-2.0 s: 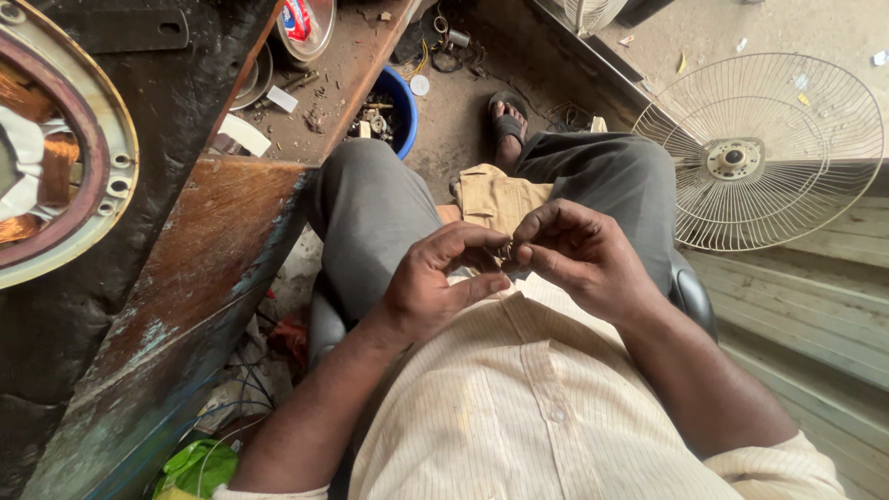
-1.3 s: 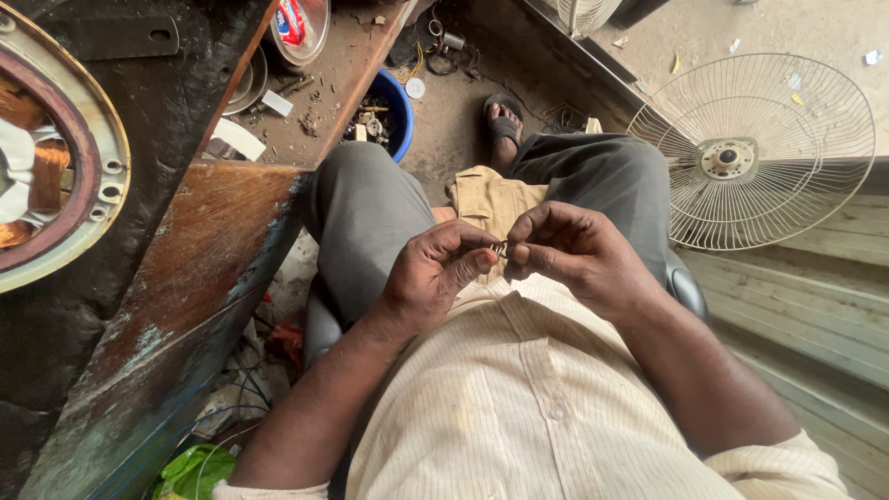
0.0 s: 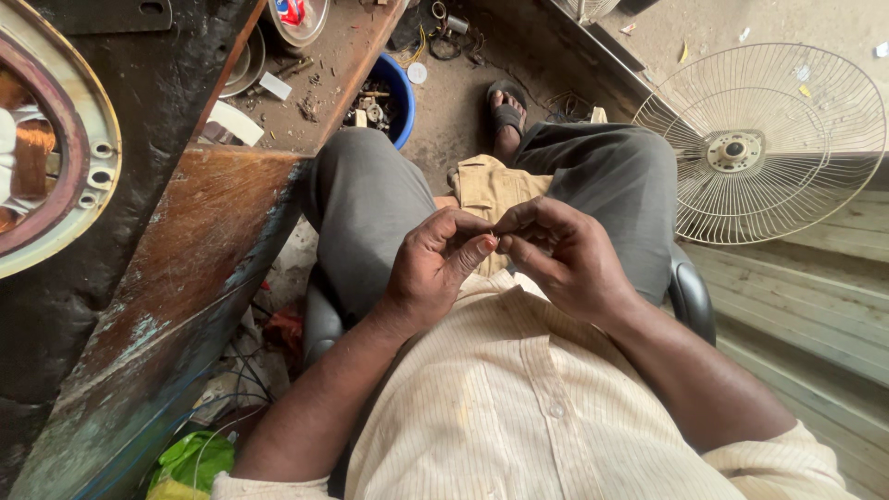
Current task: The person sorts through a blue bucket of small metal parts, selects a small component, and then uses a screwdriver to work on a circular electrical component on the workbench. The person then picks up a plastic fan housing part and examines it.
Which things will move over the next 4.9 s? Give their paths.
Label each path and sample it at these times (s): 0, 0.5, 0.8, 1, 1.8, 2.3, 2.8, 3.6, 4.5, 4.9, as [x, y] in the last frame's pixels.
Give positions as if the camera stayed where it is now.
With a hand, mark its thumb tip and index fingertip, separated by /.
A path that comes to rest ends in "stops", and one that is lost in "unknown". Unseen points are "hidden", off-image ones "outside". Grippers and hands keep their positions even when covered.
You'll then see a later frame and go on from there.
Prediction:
small metal coil spring: [496, 239] [490, 237] [487, 233] [486, 232] [491, 238] [485, 241] [484, 247] [482, 251] [304, 272] [345, 270]
left hand: [492, 245]/[492, 235] [482, 237]/[493, 229] [474, 233]/[492, 226] [473, 233]/[492, 224] [478, 234]/[493, 232] [475, 234]/[482, 240] [473, 235]/[484, 239] [469, 228]/[485, 239] [287, 272]/[294, 269] [327, 270]/[336, 270]
right hand: [505, 245]/[503, 232] [503, 243]/[500, 228] [506, 237]/[504, 220] [508, 236]/[500, 224] [505, 241]/[501, 232] [496, 241]/[495, 233] [492, 243]/[489, 238] [491, 242]/[488, 241] [426, 103]/[426, 99] [457, 158]/[455, 154]

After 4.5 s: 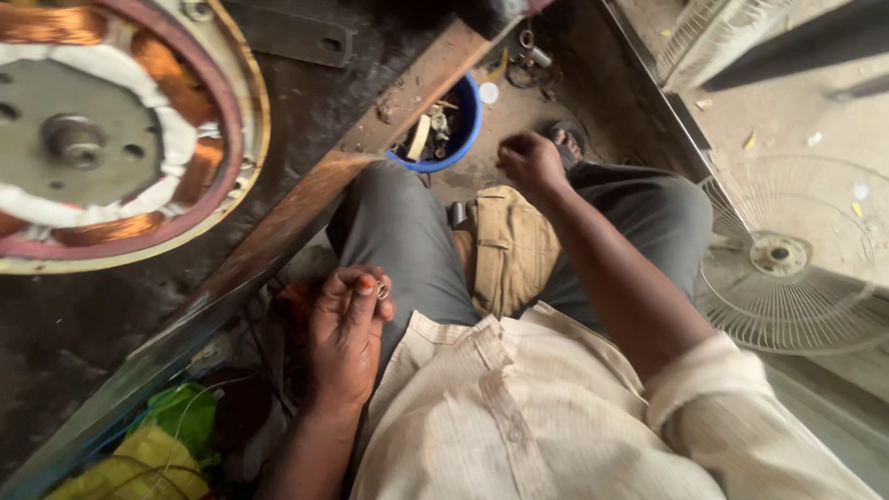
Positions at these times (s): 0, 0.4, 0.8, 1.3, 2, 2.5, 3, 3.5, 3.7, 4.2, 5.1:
small metal coil spring: [382, 289] [424, 297] [440, 356] [430, 375] hidden hidden outside hidden hidden hidden hidden
round fan motor with copper windings: [81, 136] [81, 136] [81, 136] [81, 136] [81, 136] [81, 136] [33, 113] [44, 135] [54, 127] [90, 160] [98, 267]
left hand: [368, 286]/[373, 284] [409, 293]/[415, 295] [426, 347]/[435, 348] [418, 367]/[425, 369] [431, 417]/[436, 402] [174, 455]/[66, 428] [50, 357]/outside [65, 359]/outside [56, 344]/outside outside outside/[21, 256]
right hand: [501, 149]/[501, 145] [528, 208]/[524, 203] [540, 295]/[534, 278] [542, 313]/[539, 292] [448, 386]/[451, 371] [377, 436]/[354, 439] outside [45, 233]/outside [122, 236]/outside [37, 247]/outside [318, 80]/outside

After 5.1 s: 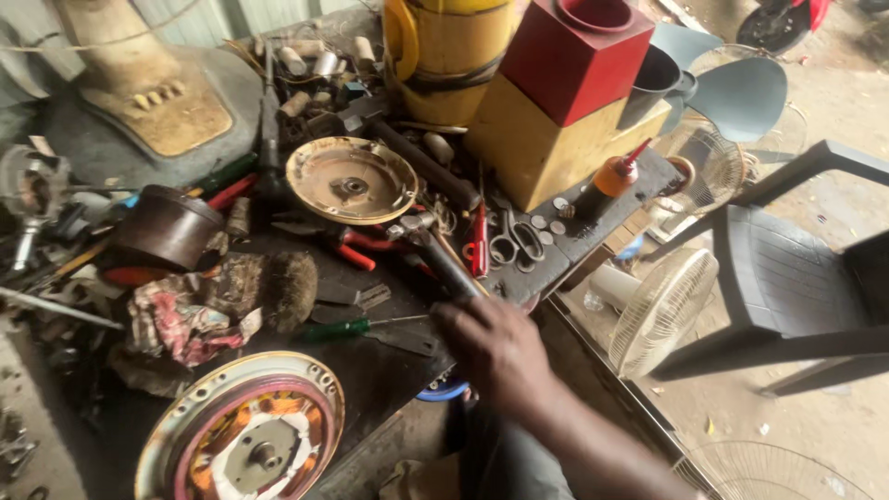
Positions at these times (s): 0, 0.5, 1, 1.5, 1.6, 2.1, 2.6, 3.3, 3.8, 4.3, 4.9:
round fan motor with copper windings: [250, 442] [268, 440] [263, 440] [253, 447] [256, 445] [236, 456] [245, 460] [346, 428] [356, 449] [339, 445] [326, 444]
cream round motor housing cover: [351, 181] [351, 181] [364, 179] [298, 101] [293, 138] [277, 178] stops
flat metal file: hidden hidden hidden hidden hidden hidden [312, 284] [553, 413] [494, 435] [450, 427] [494, 441]
left hand: [196, 447]/[218, 427] [174, 495]/[194, 452] [172, 495]/[195, 451] outside/[184, 458] outside/[189, 459] outside/[167, 472] outside/[173, 490] [340, 428]/[294, 377] [334, 404]/[343, 365] [338, 401]/[346, 351] [352, 396]/[356, 347]
right hand: [452, 344]/[440, 309] [445, 309]/[420, 270] [407, 247]/[386, 221] [354, 153]/[352, 147] [349, 178]/[341, 172] [336, 289]/[326, 273] [358, 292]/[356, 277] [554, 461]/[534, 430] [507, 472]/[492, 429] [451, 455]/[448, 426] [451, 448]/[445, 439]

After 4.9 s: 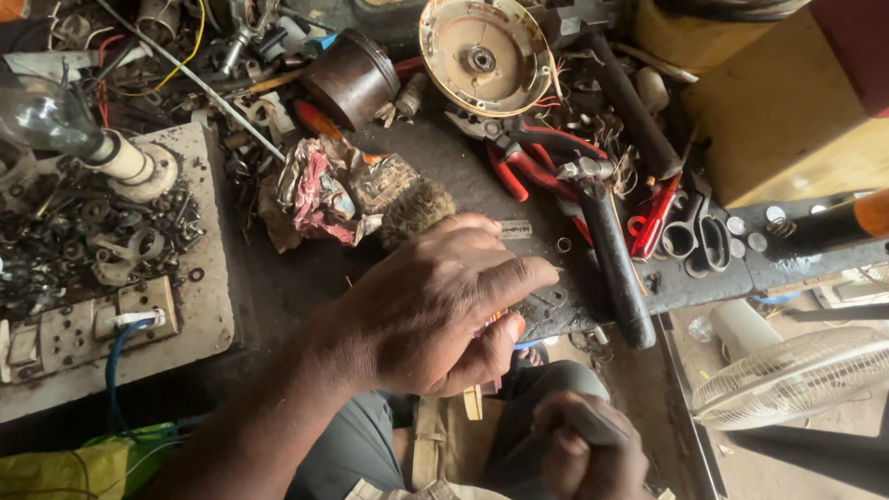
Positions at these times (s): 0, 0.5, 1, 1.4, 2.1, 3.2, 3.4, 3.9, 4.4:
round fan motor with copper windings: [476, 354] [475, 355] [471, 359] [444, 340] [459, 369] [471, 355] [470, 354] [466, 344] [463, 346]
flat metal file: [594, 422] [548, 351] [546, 386] [587, 373] [583, 382] [560, 394] [540, 378] [533, 358] [526, 339]
left hand: [516, 321]/[544, 275] [514, 318]/[542, 273] [508, 322]/[535, 277] [446, 283]/[486, 260] [463, 335]/[470, 303] [488, 383]/[457, 321] [504, 397]/[459, 322] [501, 387]/[456, 315] [485, 379]/[448, 321]
right hand: [548, 405]/[540, 392] [543, 394]/[547, 375] [540, 387]/[541, 375] [580, 408]/[583, 377] [556, 422]/[562, 389] [551, 411]/[549, 376] [542, 413]/[542, 383] [564, 447]/[561, 442] [539, 394]/[542, 381]

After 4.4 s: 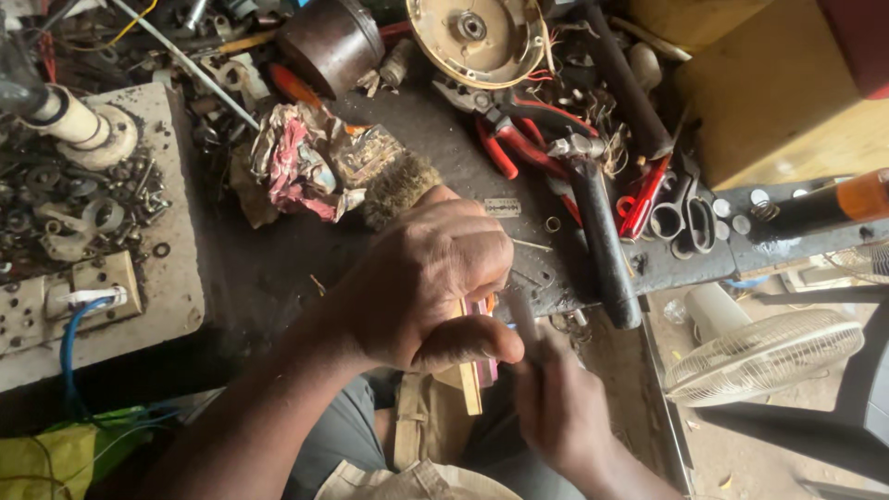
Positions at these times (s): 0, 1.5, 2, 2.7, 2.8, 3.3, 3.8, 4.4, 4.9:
round fan motor with copper windings: [476, 326] [466, 321] [467, 325] [468, 326] [468, 323] [450, 310] [477, 336] [469, 321] [454, 304]
flat metal file: [524, 322] [644, 448] [547, 374] [522, 344] [611, 430] [589, 389] [545, 339] [598, 425] [502, 333]
left hand: [506, 360]/[455, 301] [498, 420]/[484, 274] [498, 437]/[496, 272] [488, 446]/[493, 279] [487, 440]/[492, 275] [434, 302]/[473, 244] [482, 449]/[481, 292] [491, 425]/[479, 285] [458, 375]/[458, 274]
right hand: [536, 376]/[539, 364] [581, 423]/[555, 410] [520, 386]/[522, 380] [524, 385]/[523, 378] [540, 406]/[531, 398] [572, 407]/[569, 383] [533, 378]/[524, 357] [545, 401]/[533, 394] [514, 372]/[521, 358]

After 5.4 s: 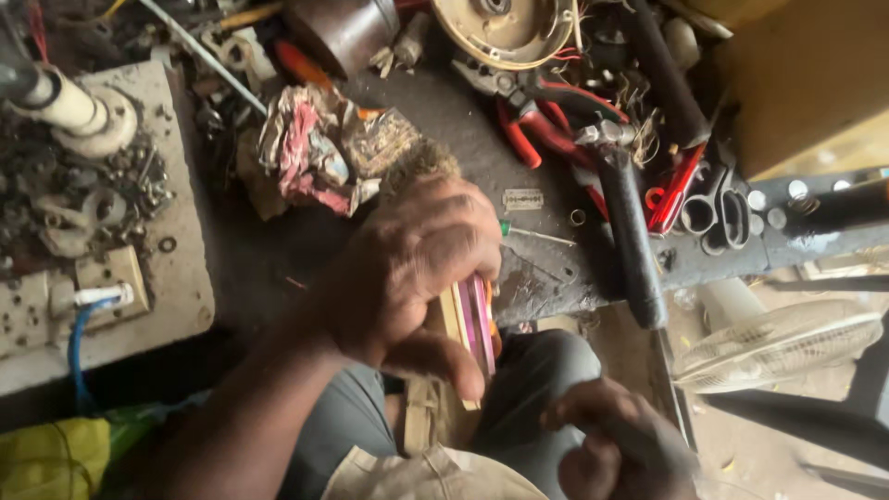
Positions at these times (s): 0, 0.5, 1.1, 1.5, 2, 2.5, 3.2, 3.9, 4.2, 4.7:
round fan motor with copper windings: [467, 317] [454, 315] [471, 315] [476, 310] [475, 317] [451, 367] [455, 361] [455, 371] [462, 347] [481, 362]
flat metal file: [642, 442] [615, 429] [527, 327] [574, 381] [642, 378] [558, 356] [634, 488] [600, 419] [580, 361] [527, 323]
left hand: [478, 430]/[474, 282] outside/[494, 338] outside/[498, 339] outside/[498, 327] [460, 444]/[505, 265] [406, 394]/[443, 315] [491, 476]/[457, 326] outside/[461, 328] [499, 484]/[512, 298] [511, 480]/[528, 289]
right hand: [585, 411]/[571, 400] [583, 418]/[570, 394] [536, 381]/[538, 361] [555, 396]/[544, 393] [597, 392]/[608, 374] [554, 389]/[571, 353] [559, 432]/[553, 405] [571, 413]/[564, 403] [558, 387]/[567, 366] [531, 368]/[539, 345]

